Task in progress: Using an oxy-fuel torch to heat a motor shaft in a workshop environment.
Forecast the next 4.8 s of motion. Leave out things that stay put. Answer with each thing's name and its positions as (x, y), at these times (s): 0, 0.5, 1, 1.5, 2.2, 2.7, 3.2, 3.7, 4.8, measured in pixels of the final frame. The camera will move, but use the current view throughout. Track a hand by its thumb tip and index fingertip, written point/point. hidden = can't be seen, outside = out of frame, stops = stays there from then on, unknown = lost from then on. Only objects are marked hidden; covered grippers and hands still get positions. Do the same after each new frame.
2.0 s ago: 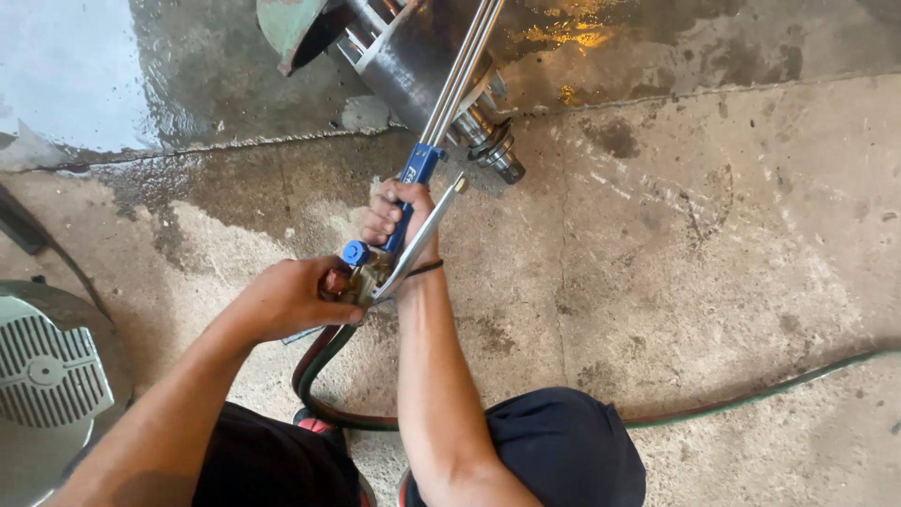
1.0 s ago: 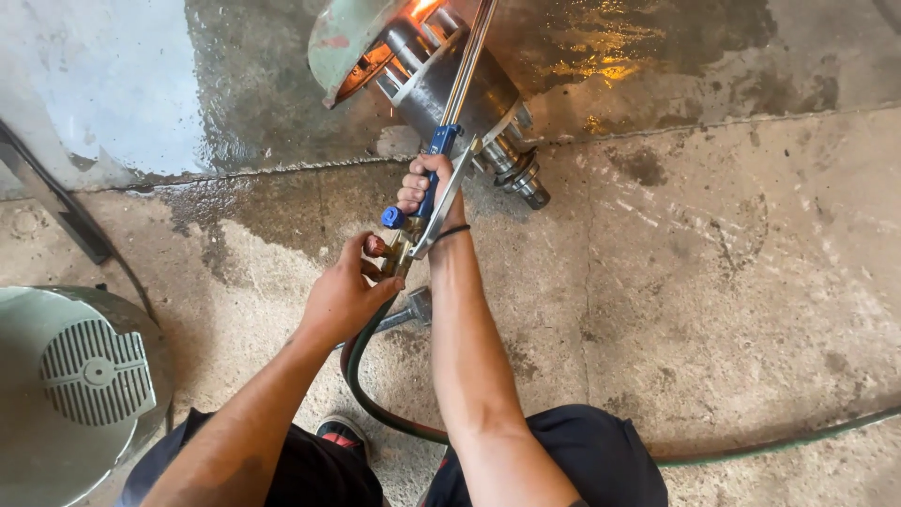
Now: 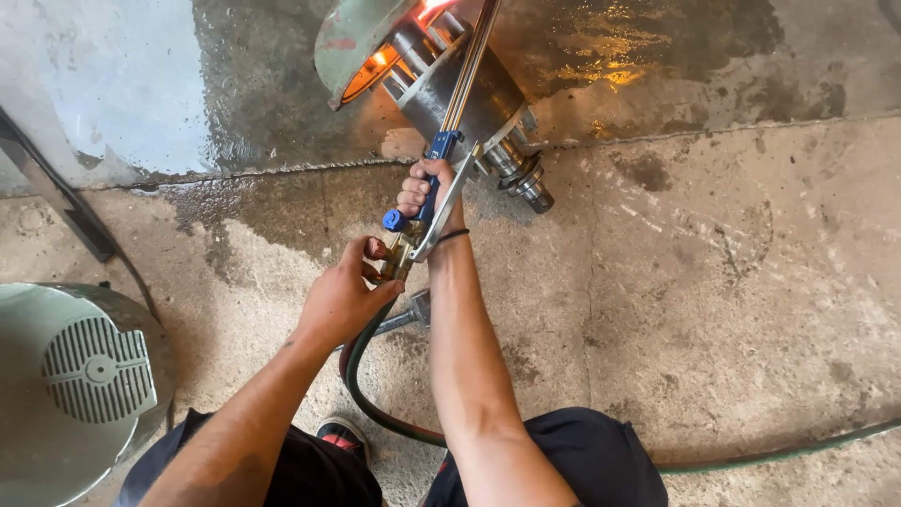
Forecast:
oxy-fuel torch with blue handle and attached hose: (442, 146) (443, 147) (442, 148) (439, 148) (443, 149) (440, 149) (438, 149) (437, 150) (484, 185)
left hand: (406, 287)/(376, 252) (408, 289)/(379, 254) (407, 291)/(378, 246) (402, 290)/(373, 245) (405, 289)/(377, 244) (405, 289)/(378, 254) (401, 289)/(376, 255) (401, 290)/(375, 255) (404, 317)/(393, 267)
right hand: (419, 159)/(422, 174) (420, 160)/(423, 175) (420, 163)/(423, 177) (418, 163)/(421, 177) (421, 163)/(424, 177) (419, 165)/(422, 178) (418, 165)/(421, 178) (418, 165)/(420, 178) (458, 200)/(456, 212)

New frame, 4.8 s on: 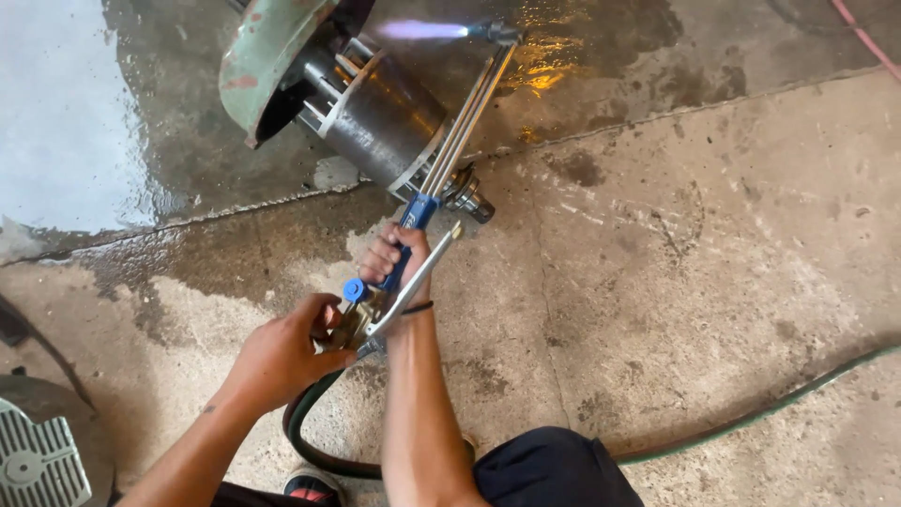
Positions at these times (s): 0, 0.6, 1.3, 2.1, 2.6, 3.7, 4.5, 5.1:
oxy-fuel torch with blue handle and attached hose: (418, 213) (395, 296) (441, 260) (347, 312) (329, 326) (353, 331) (341, 314) (352, 300)
left hand: (354, 361)/(337, 309) (324, 486)/(303, 406) (439, 432)/(423, 410) (388, 478)/(377, 473) (371, 491)/(367, 495) (388, 503)/(376, 497) (387, 468)/(369, 462) (395, 448)/(374, 441)
right hand: (394, 230)/(395, 243) (363, 320)/(369, 332) (419, 275)/(432, 295) (379, 324)/(399, 318) (377, 327)/(402, 323) (389, 336)/(417, 333) (362, 328)/(377, 323) (373, 317)/(400, 312)

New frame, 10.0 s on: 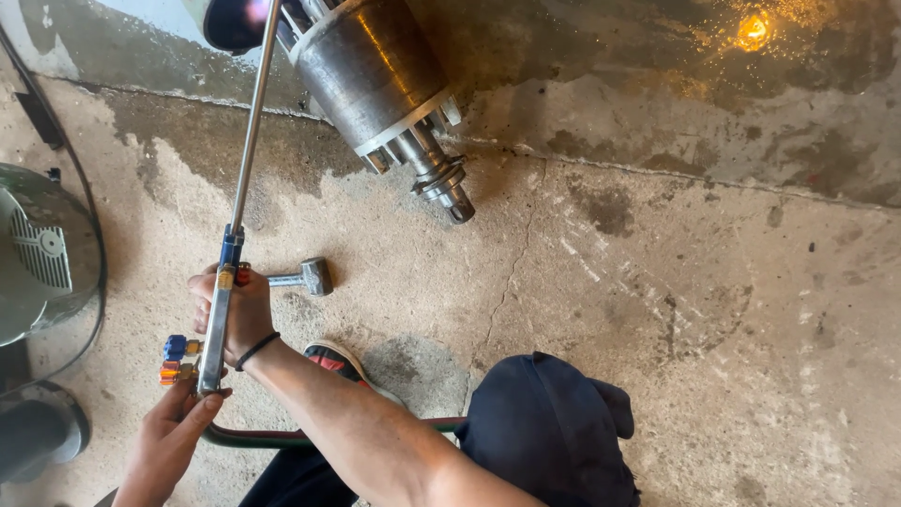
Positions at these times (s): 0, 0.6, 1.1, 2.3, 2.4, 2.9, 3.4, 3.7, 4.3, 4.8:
oxy-fuel torch with blue handle and attached hose: (231, 248) (231, 247) (256, 236) (319, 160) stops
left hand: (215, 398)/(214, 371) (214, 397)/(212, 373) (224, 388)/(223, 370) (260, 362)/(234, 304) stops
right hand: (190, 282)/(203, 288) (189, 283)/(203, 290) (211, 271)/(225, 274) (281, 181)/(289, 186) stops

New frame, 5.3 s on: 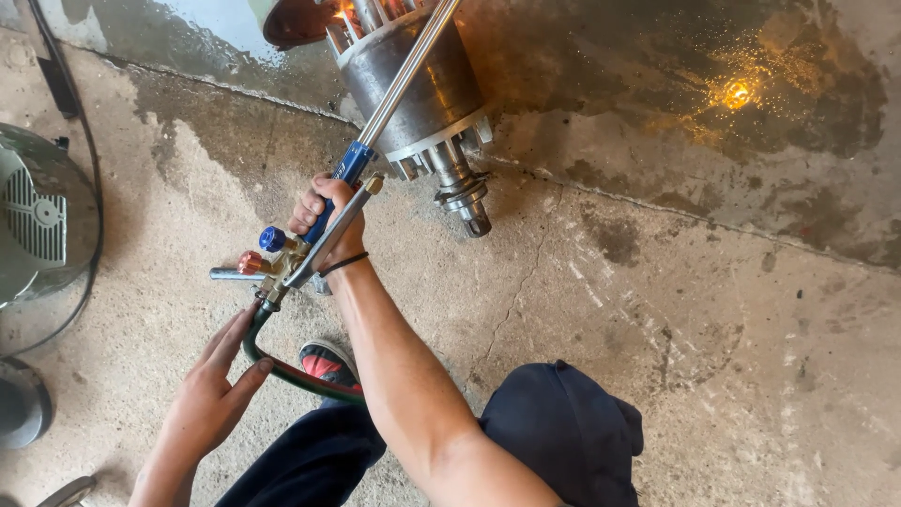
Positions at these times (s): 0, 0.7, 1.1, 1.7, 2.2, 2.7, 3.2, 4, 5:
oxy-fuel torch with blue handle and attached hose: (355, 162) (357, 161) (356, 162) (326, 184) (295, 222) (298, 226) (293, 223) (297, 220) (302, 221)
left hand: (271, 362)/(253, 302) (270, 362)/(255, 303) (268, 361)/(253, 303) (247, 366)/(234, 332) (235, 397)/(220, 370) (235, 397)/(220, 372) (233, 394)/(219, 372) (215, 345)/(207, 322) (221, 348)/(211, 322)
right hand: (313, 181)/(322, 189) (316, 180)/(324, 189) (314, 181)/(323, 192) (285, 207)/(297, 216) (255, 253)/(268, 261) (257, 255)/(270, 261) (252, 254)/(263, 259) (257, 249)/(270, 259) (262, 250)/(273, 256)

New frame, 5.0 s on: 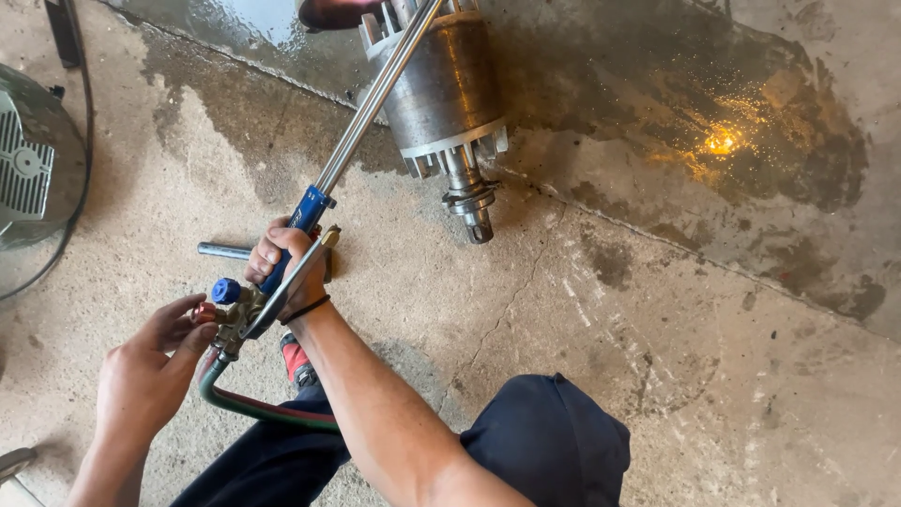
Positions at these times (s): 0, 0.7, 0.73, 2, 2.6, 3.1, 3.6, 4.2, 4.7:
oxy-fuel torch with blue handle and attached hose: (311, 208) (315, 205) (316, 206) (318, 210) (317, 211) (321, 209) (324, 209) (322, 208) (368, 188)
left hand: (212, 328)/(202, 300) (219, 330)/(208, 295) (220, 329)/(208, 294) (236, 316)/(229, 282) (235, 322)/(226, 282) (236, 314)/(230, 283) (238, 312)/(232, 282) (236, 316)/(230, 284) (274, 319)/(239, 253)
right hand: (268, 233)/(278, 240) (275, 233)/(286, 238) (275, 234)/(286, 238) (278, 235)/(287, 240) (277, 237)/(285, 240) (279, 235)/(289, 240) (284, 233)/(293, 242) (280, 234)/(292, 243) (326, 209)/(334, 217)

